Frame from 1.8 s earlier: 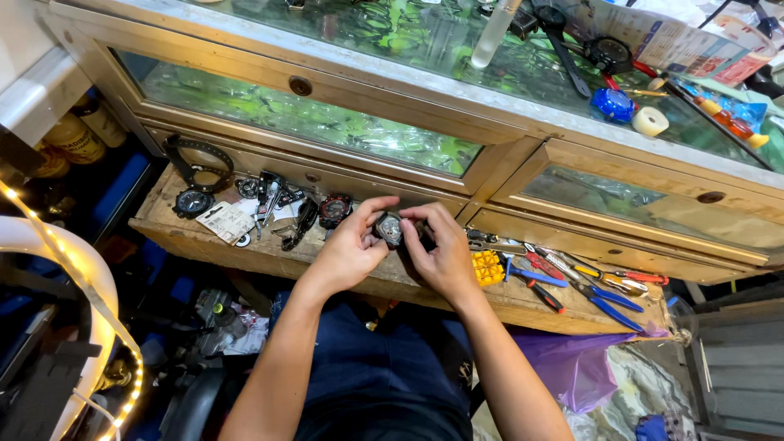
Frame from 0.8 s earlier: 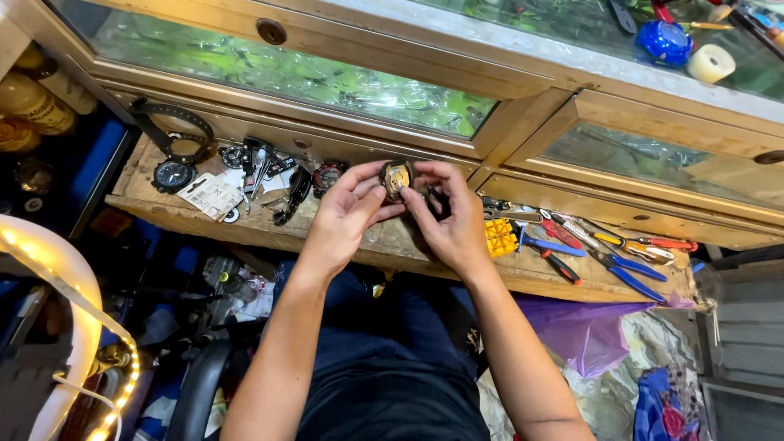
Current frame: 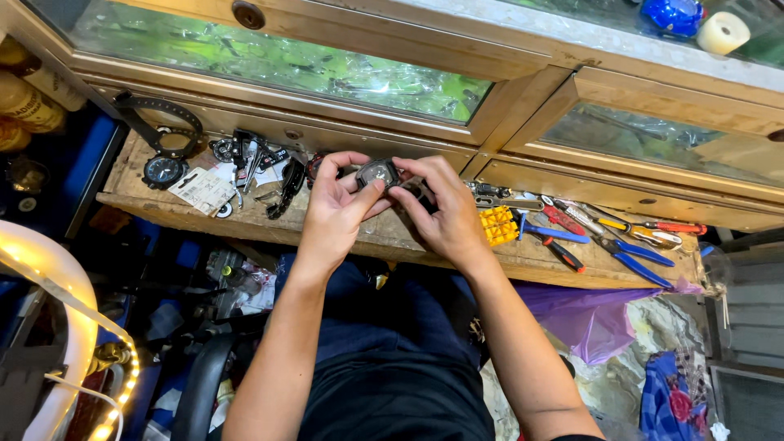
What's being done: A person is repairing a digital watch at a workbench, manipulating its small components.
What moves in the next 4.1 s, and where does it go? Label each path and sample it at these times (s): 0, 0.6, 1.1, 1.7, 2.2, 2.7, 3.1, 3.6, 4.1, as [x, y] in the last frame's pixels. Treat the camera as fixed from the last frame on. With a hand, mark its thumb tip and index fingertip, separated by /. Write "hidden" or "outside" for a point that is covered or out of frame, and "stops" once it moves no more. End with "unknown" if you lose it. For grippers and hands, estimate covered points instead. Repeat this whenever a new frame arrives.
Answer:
black digital wristwatch with gold accents: [377, 176] [376, 182] [376, 178] [375, 179] [394, 188] [394, 190] [392, 191] [385, 187] [384, 187]
left hand: [383, 182]/[368, 158] [383, 182]/[368, 168] [381, 179]/[374, 165] [373, 180]/[367, 165] [397, 188]/[395, 179] [390, 189]/[394, 188] [387, 188]/[392, 186] [378, 186]/[385, 186] [377, 185]/[386, 183]
right hand: [392, 192]/[394, 159] [399, 181]/[401, 174] [392, 191]/[396, 167] [384, 201]/[388, 164] [390, 208]/[400, 165] [389, 210]/[398, 169] [387, 210]/[391, 171] [393, 208]/[402, 173] [392, 209]/[400, 170]

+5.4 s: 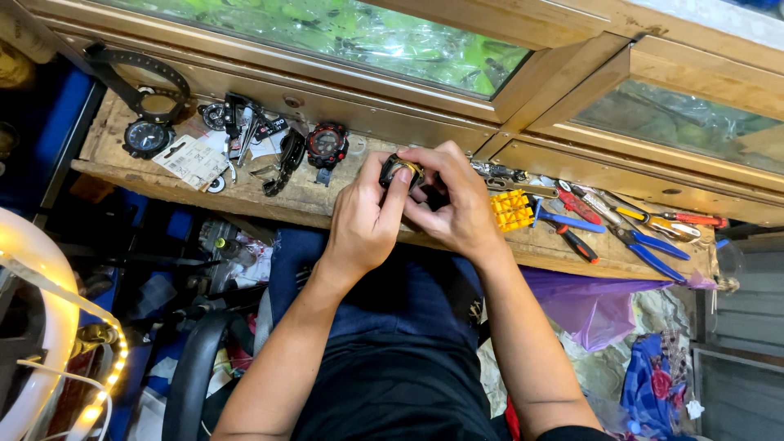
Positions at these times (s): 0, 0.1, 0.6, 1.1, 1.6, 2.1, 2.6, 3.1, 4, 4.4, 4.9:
left hand: [407, 169]/[407, 167] [407, 169]/[407, 166] [406, 169]/[406, 166] [401, 174]/[405, 171] [394, 180]/[402, 179] [397, 189]/[402, 185] stops
right hand: [395, 190]/[401, 152] [395, 189]/[401, 150] [396, 188]/[399, 150] [400, 187]/[406, 152] [420, 174]/[413, 164] [413, 178]/[414, 173] stops

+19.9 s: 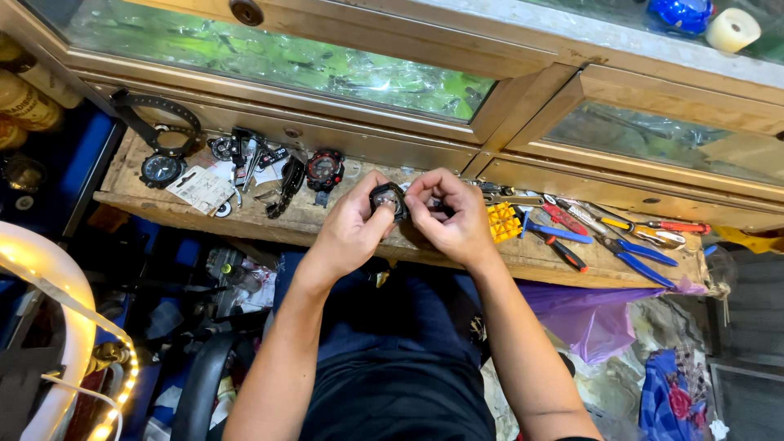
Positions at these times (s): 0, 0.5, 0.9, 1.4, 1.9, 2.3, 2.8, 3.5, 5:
black digital wristwatch with gold accents: [388, 201] [390, 200] [394, 206] [399, 210] [386, 207] [389, 207] [395, 211] stops
right hand: [409, 200]/[409, 196] [412, 203]/[415, 195] [417, 208]/[423, 201] [425, 209]/[426, 204] [406, 208]/[405, 203] [411, 209]/[411, 201] [421, 219]/[424, 206] [427, 228]/[429, 215] [419, 222]/[424, 210]

